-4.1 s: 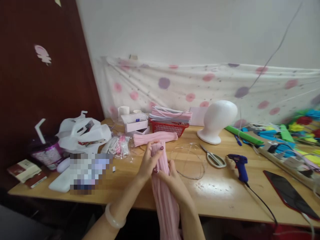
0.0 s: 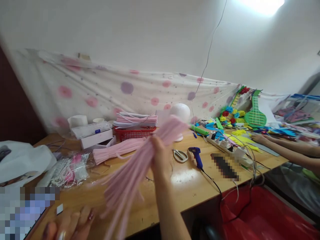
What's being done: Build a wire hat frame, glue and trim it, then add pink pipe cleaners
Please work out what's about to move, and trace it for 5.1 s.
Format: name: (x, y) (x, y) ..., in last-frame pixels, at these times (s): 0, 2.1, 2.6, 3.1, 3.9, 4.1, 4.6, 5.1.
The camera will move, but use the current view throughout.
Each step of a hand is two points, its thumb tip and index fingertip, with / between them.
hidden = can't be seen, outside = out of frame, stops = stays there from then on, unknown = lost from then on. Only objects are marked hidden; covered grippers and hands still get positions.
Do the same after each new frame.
bundle of pink pipe cleaners: (142, 163) (133, 162) (133, 162) (130, 164) (116, 164) (135, 147) (160, 124) (161, 144)
round wire hat frame: hidden (161, 159) (161, 159) (161, 159) (161, 159) (164, 156) (162, 154) (161, 151)
right hand: (151, 136)/(154, 134) (150, 162)/(156, 164) (316, 197)/outside (283, 186)/(283, 195) (168, 159)/(164, 158) (174, 163)/(170, 166) unknown

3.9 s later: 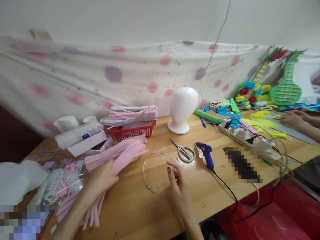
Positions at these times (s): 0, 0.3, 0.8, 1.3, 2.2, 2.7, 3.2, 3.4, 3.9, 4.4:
bundle of pink pipe cleaners: (109, 175) (129, 153) (158, 120) (162, 141) (159, 143) (158, 142) (146, 144) stops
bundle of pink pipe cleaners: (110, 153) (110, 153) (110, 153) (110, 153) (95, 149) (85, 145) (70, 138) (71, 142) (75, 144) (70, 169)
round wire hat frame: (158, 172) (163, 170) (159, 169) (156, 167) (91, 197) stops
right hand: (169, 167)/(165, 163) (176, 174)/(173, 175) unknown

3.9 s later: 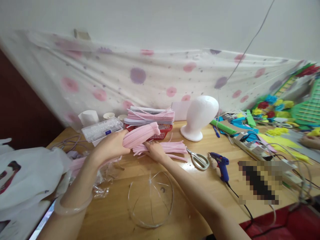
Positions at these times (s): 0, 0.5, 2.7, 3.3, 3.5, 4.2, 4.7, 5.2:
bundle of pink pipe cleaners: (160, 148) (160, 149) (159, 134) (152, 133) (148, 129) (145, 136) (151, 142) (156, 145)
bundle of pink pipe cleaners: (116, 145) (103, 165) (130, 156) stops
left hand: (125, 148)/(130, 140) (114, 161)/(115, 154) (142, 110)/(145, 108) (136, 105)/(133, 108) (129, 99)/(126, 107) (121, 110)/(116, 114) (123, 115)/(123, 126) (141, 132)/(141, 134)
right hand: (143, 152)/(145, 145) (150, 154)/(150, 144) (147, 128)/(149, 133) (162, 146)/(161, 139) (166, 145)/(164, 140) (170, 150)/(166, 147) (170, 152)/(171, 152) (174, 147)/(175, 143)

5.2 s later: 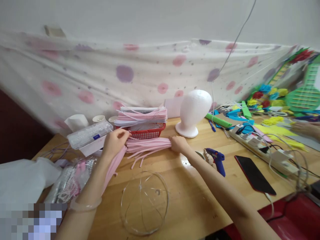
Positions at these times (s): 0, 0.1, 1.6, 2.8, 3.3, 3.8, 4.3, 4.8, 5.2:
bundle of pink pipe cleaners: (113, 167) hidden (69, 148) (143, 113) stops
single pink pipe cleaner: hidden hidden hidden hidden hidden (150, 134) (138, 229) (149, 191) (174, 149)
left hand: (131, 134)/(132, 136) (141, 147)/(141, 141) (95, 137)/(99, 132) (140, 142)/(143, 137) (144, 142)/(141, 141) (129, 138)/(132, 138) (106, 215)/(106, 214) (100, 205)/(110, 194) (134, 200)/(137, 194)
right hand: (169, 146)/(170, 142) (168, 144)/(169, 139) (166, 151)/(164, 148) (163, 139)/(165, 137) (159, 135)/(162, 134) (168, 134)/(170, 138) (170, 227)/(170, 234) (189, 212)/(186, 219) (161, 196)/(168, 194)

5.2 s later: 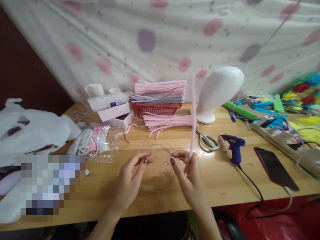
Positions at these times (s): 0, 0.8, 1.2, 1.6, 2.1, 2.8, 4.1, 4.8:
round wire hat frame: (158, 168) (159, 174) (157, 176) (158, 177) (158, 166) (152, 170) (152, 182) (155, 184)
single pink pipe cleaner: (194, 120) (187, 151) stops
left hand: (147, 159)/(150, 157) (152, 159)/(153, 169) (149, 157)/(148, 168) (150, 159)/(150, 169) (148, 178)/(139, 162) (142, 146)/(148, 140) (134, 187)/(141, 180) (146, 168)/(149, 177)
right hand: (175, 161)/(181, 161) (172, 156)/(171, 145) (154, 165)/(154, 162) (154, 168)/(156, 164) (165, 156)/(168, 158) (167, 151)/(160, 142) (168, 182)/(162, 176) (167, 183)/(162, 172)

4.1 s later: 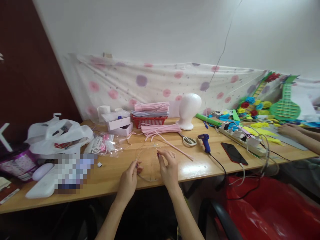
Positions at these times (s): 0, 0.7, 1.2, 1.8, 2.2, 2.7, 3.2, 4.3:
round wire hat frame: (150, 163) (152, 163) (149, 163) (153, 162) (153, 164) (154, 161) (154, 162) (160, 162)
left hand: (138, 165)/(142, 164) (146, 148)/(148, 157) (136, 153)/(137, 167) (134, 145)/(144, 143) (137, 148)/(145, 150) (139, 148)/(143, 153) (119, 157)/(126, 150) (144, 162)/(144, 149)
right hand: (160, 154)/(156, 152) (160, 155)/(156, 151) (158, 157)/(154, 151) (169, 139)/(161, 139) (158, 142)/(156, 143) (150, 142)/(147, 144) (134, 156)/(138, 149) (176, 150)/(170, 144)

